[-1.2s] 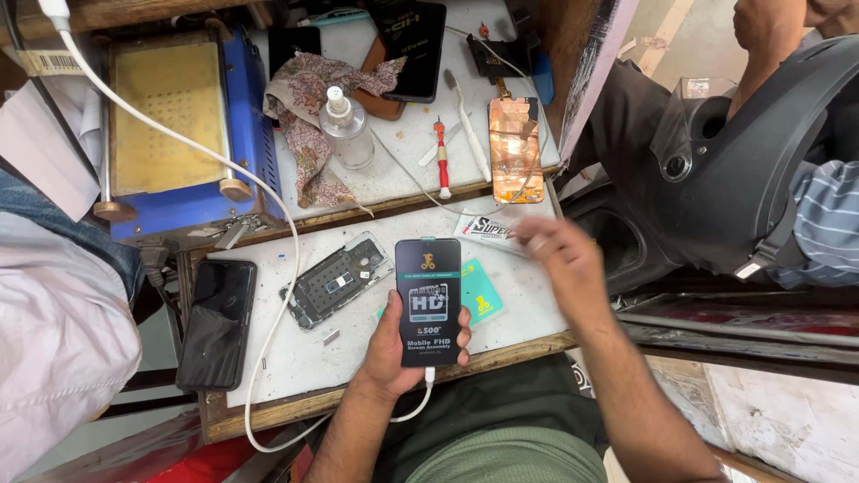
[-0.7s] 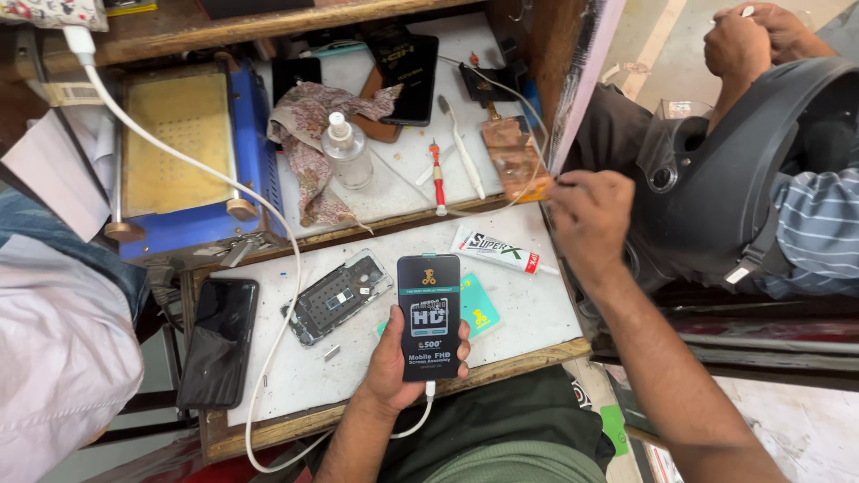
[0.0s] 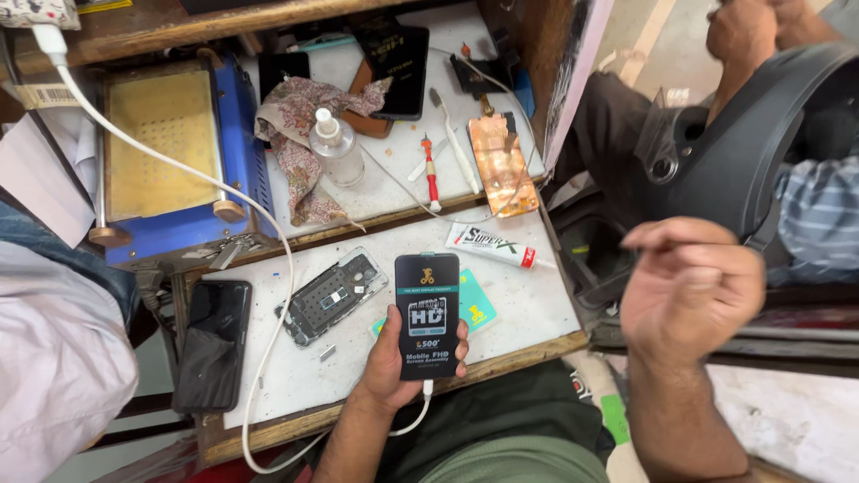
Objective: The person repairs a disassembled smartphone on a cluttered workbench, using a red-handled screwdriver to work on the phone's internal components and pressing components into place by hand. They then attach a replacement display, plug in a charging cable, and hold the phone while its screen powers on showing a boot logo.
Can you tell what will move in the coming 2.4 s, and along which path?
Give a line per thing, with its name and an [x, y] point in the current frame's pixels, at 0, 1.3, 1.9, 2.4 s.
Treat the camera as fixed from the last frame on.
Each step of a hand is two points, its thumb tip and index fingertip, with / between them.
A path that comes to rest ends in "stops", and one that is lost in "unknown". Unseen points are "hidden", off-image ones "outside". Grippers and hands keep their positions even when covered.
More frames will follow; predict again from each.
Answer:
smartphone with HD-printed replacement screen: [427, 317] [427, 320] [435, 321] [457, 307]
white Super X glue tube: [497, 246] [499, 128] [500, 144] [500, 144]
left hand: [387, 304]/[449, 307] [386, 308]/[449, 307] [394, 309]/[456, 313] [427, 351]/[427, 330]
right hand: [660, 255]/[658, 241] [508, 171]/[506, 147] [453, 317]/[441, 288] [473, 304]/[466, 273]

